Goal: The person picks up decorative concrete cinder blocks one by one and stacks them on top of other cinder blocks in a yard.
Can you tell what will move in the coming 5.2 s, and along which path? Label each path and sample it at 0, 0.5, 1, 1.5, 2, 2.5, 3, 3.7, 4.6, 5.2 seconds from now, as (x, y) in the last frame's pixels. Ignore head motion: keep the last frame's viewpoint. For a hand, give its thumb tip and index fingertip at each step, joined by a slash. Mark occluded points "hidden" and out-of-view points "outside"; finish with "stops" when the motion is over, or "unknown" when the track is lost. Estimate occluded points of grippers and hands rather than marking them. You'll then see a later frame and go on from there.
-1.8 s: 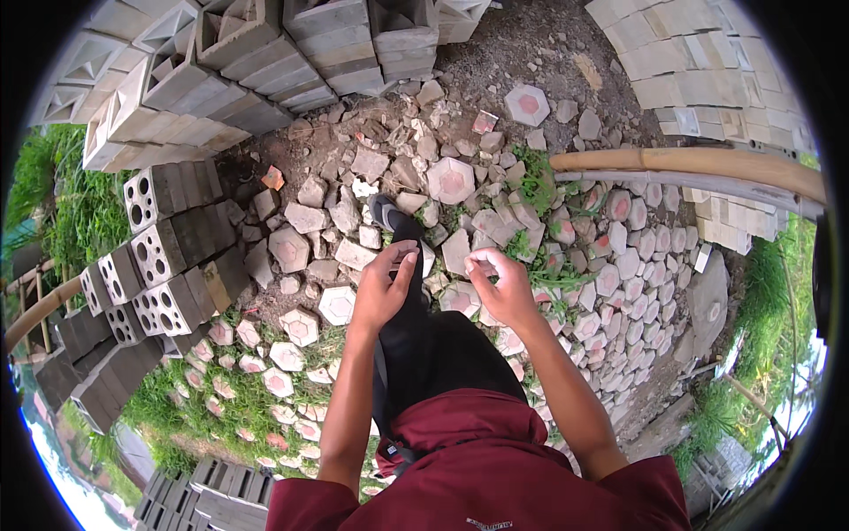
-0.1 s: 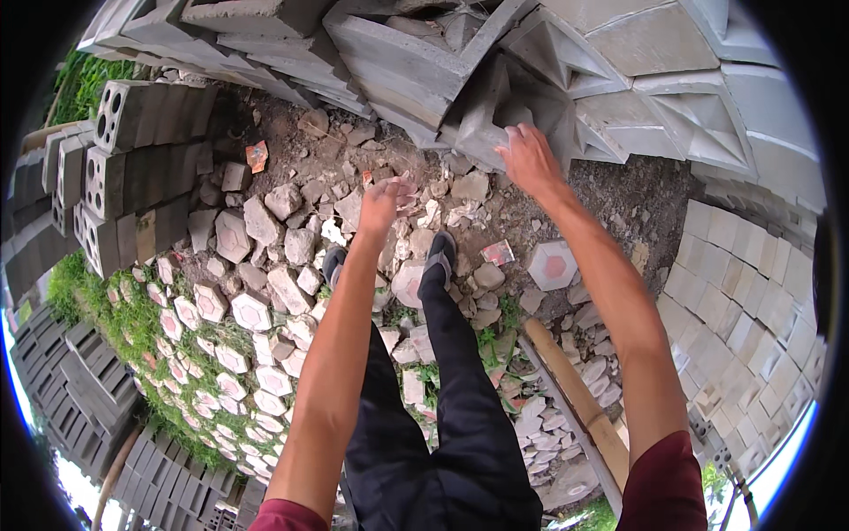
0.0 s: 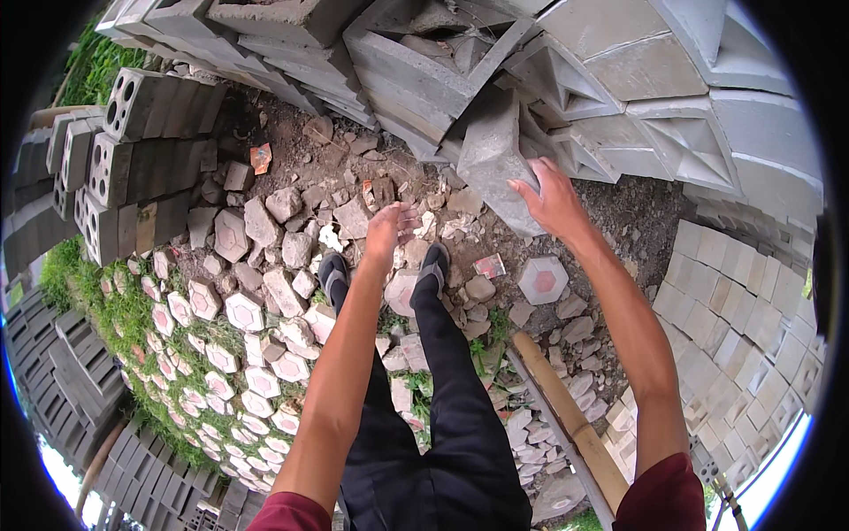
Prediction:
square concrete block with pyramid pattern: (511, 159) (395, 372) (312, 378) (180, 487) outside outside outside outside outside outside
left hand: (396, 205)/(409, 206) (366, 302)/(399, 299) (303, 365)/(333, 348) (194, 484)/(197, 461) outside/(218, 527) (210, 529)/(199, 517) outside/(201, 524) outside outside outside
right hand: (516, 183)/(529, 166) (492, 384)/(471, 340) (361, 293)/(355, 291) (143, 423)/(152, 416) (155, 502)/(172, 498) (149, 512)/(160, 504) (167, 520)/(169, 514) outside/(195, 529) outside outside

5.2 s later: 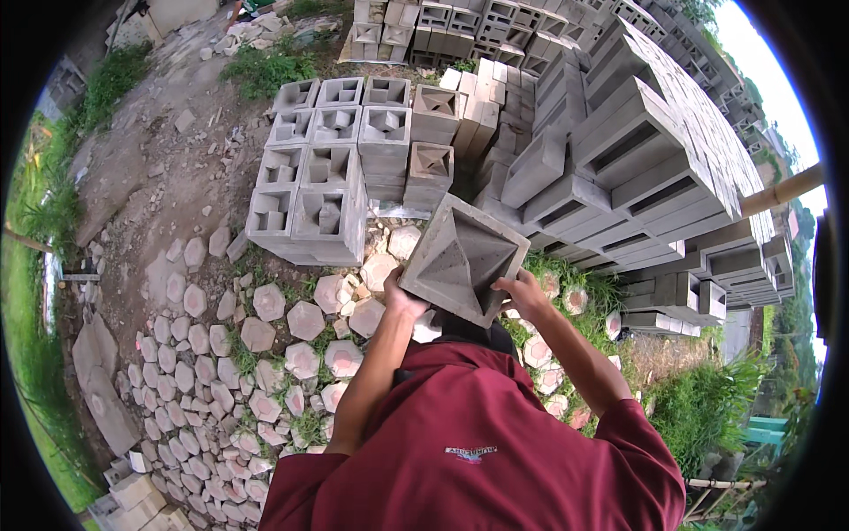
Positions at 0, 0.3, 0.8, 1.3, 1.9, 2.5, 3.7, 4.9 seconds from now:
square concrete block with pyramid pattern: (463, 262) (452, 214) (445, 177) (438, 170) (438, 167) (438, 169) (436, 113) hidden
left hand: (403, 267)/(424, 256) (401, 229)/(415, 218) (409, 193)/(417, 186) (406, 185)/(415, 178) (405, 181)/(413, 174) (407, 187)/(412, 182) (372, 147)/(378, 148) (473, 433)/(460, 426)
right hand: (497, 284)/(497, 275) (483, 223)/(481, 219) (465, 176)/(464, 174) (456, 167)/(456, 165) (455, 166)/(456, 165) (454, 163)/(455, 163) (435, 128)/(431, 137) (397, 382)/(400, 378)

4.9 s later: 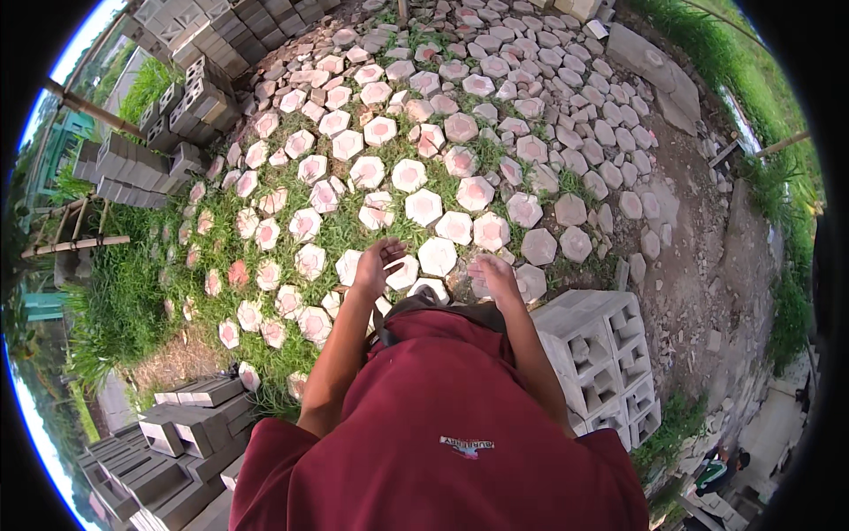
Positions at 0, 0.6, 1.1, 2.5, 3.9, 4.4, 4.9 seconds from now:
left hand: (383, 240)/(398, 240) (367, 183)/(380, 183) (378, 117)/(390, 117) (300, 4)/(308, 5) (295, 16)/(300, 16) (302, 15)/(305, 16) (300, 10)/(304, 11)
right hand: (480, 258)/(475, 261) (450, 154)/(449, 160) (432, 109)/(430, 113) outside (301, 3)/(303, 5) (302, 5)/(298, 3) (302, 10)/(301, 10)

